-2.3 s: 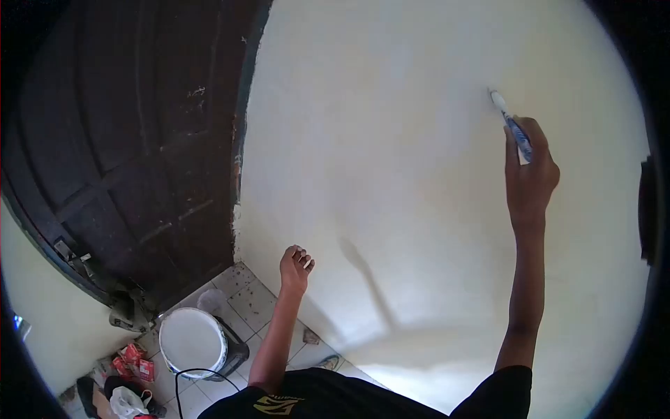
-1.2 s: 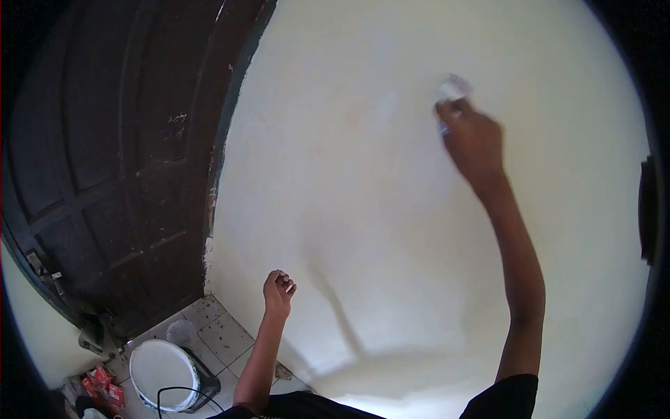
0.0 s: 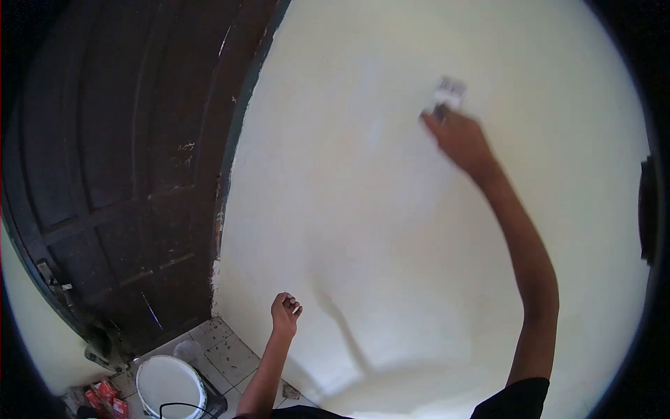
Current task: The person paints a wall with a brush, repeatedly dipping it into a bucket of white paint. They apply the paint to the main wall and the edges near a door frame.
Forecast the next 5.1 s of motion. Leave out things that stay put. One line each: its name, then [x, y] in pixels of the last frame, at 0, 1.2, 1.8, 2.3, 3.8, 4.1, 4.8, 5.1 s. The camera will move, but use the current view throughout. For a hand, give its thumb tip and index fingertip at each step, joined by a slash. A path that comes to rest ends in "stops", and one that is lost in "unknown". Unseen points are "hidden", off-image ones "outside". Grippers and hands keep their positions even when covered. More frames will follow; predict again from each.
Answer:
paintbrush with blue and white handle: [444, 104] [431, 114] [475, 62] [451, 145] [434, 56] [376, 111] [477, 113] [507, 54]
left hand: [285, 294]/[287, 300] [279, 295]/[280, 301] [281, 297]/[282, 302] [281, 299]/[282, 304] [289, 303]/[291, 308] [283, 298]/[285, 303] [295, 298]/[296, 304] [304, 310]/[305, 315]
right hand: [439, 127]/[422, 113] [427, 138]/[421, 127] [474, 69]/[478, 62] [453, 142]/[462, 132] [434, 50]/[446, 42] [376, 97]/[386, 88] [488, 95]/[495, 86] [513, 52]/[516, 46]

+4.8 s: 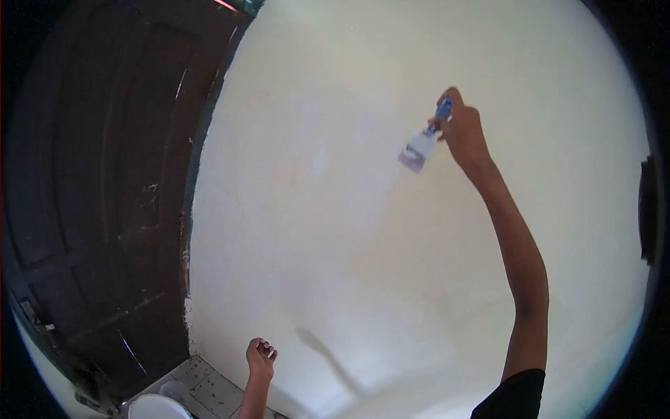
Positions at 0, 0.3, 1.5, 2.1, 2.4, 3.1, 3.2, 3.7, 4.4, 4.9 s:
paintbrush with blue and white handle: [428, 136] [457, 66] hidden [362, 283] [450, 164] [375, 366] [381, 361] [349, 319] [401, 199] [425, 162]
left hand: [258, 339]/[260, 345] [268, 350]/[270, 355] [260, 351]/[262, 357] [261, 354]/[264, 359] [262, 357]/[266, 362] [300, 400]/[303, 405] [302, 391]/[305, 397] [299, 345]/[300, 350] [306, 314]/[307, 319] [305, 314]/[306, 319]
right hand: [439, 114]/[446, 103] [464, 62]/[467, 55] [463, 86]/[459, 72] [363, 284]/[360, 271] [449, 177]/[456, 169] [384, 377]/[388, 378] [384, 375]/[393, 374] [353, 325]/[360, 320] [404, 190]/[411, 186] [419, 164]/[427, 159]

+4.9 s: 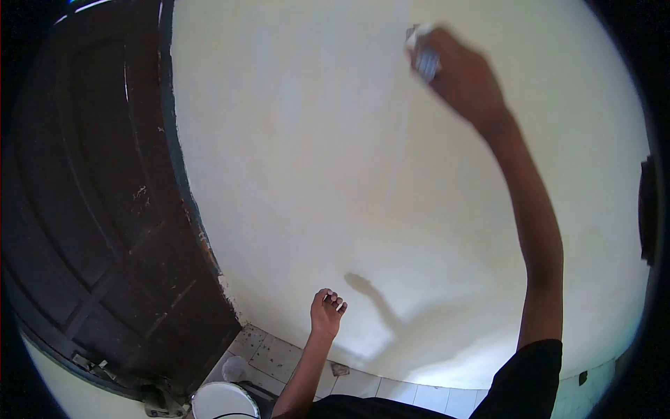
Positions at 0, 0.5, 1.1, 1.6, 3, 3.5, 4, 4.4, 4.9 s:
paintbrush with blue and white handle: [422, 50] [376, 252] [449, 11] [393, 200] [426, 169] [401, 197] [450, 50] [441, 146] [433, 144]
right hand: [413, 56]/[423, 45] [374, 255]/[377, 250] [442, 23]/[448, 19] [398, 233]/[400, 232] [431, 174]/[423, 165] [409, 222]/[400, 218] [456, 65]/[450, 55] [451, 151]/[443, 143] [437, 180]/[430, 172]

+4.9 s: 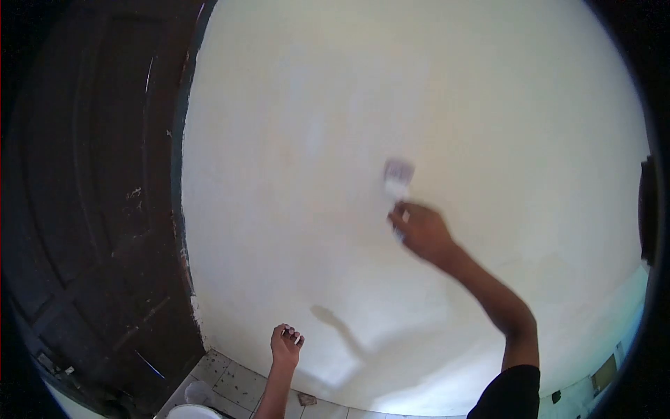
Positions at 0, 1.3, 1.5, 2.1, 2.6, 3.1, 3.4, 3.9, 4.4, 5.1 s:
paintbrush with blue and white handle: [398, 195] [408, 193] [398, 238] [366, 267] [408, 84] [374, 181] [361, 260] [378, 208] [364, 298] [318, 372]
left hand: [285, 325]/[286, 331] [282, 325]/[284, 330] [283, 325]/[285, 330] [283, 325]/[285, 330] [287, 327]/[287, 331] [266, 321]/[268, 326] [269, 322]/[271, 327] [304, 325]/[306, 330] [328, 337]/[332, 340] [301, 415]/[306, 415]
right hand: [399, 227]/[393, 219] [408, 225]/[402, 216] [403, 257]/[400, 249] [363, 295]/[363, 288] [420, 74]/[422, 71] [365, 213]/[364, 209] [365, 281]/[365, 279] [365, 234]/[366, 232] [380, 302]/[378, 300] [339, 369]/[336, 370]

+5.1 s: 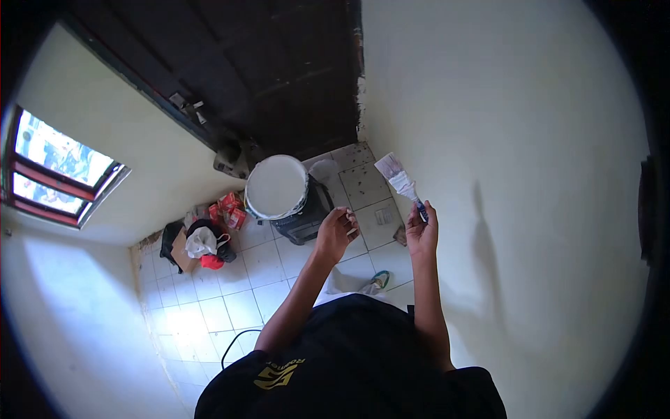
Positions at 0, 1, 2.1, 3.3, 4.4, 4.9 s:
paintbrush with blue and white handle: [406, 188] [281, 202] [268, 194] [270, 192] [274, 190] [275, 196]
left hand: [343, 209]/[347, 213] [226, 221]/[230, 222] [241, 200]/[247, 205] stops
right hand: [429, 204]/[426, 203] [293, 204]/[297, 203] [268, 194]/[271, 192] [269, 191]/[275, 192] [274, 188]/[276, 189] [277, 192]/[278, 194]

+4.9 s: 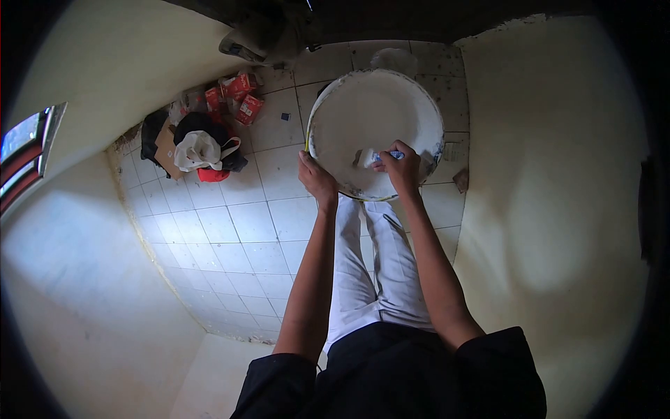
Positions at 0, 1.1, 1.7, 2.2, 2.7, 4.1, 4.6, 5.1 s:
paintbrush with blue and white handle: [378, 158] [372, 154] [382, 147] [381, 156] [372, 156] [396, 145] [491, 199] [558, 335]
left hand: [302, 153]/[314, 154] [301, 153]/[315, 154] [301, 152]/[316, 154] [301, 152]/[315, 156] [301, 152]/[314, 154] [301, 153]/[314, 152] [326, 158]/[325, 157] [489, 253]/[486, 250]
right hand: [382, 150]/[386, 157] [376, 157]/[379, 151] [387, 135]/[393, 144] [390, 148]/[390, 153] [375, 145]/[379, 151] [403, 146]/[406, 148] [501, 215]/[502, 210] [550, 347]/[552, 342]

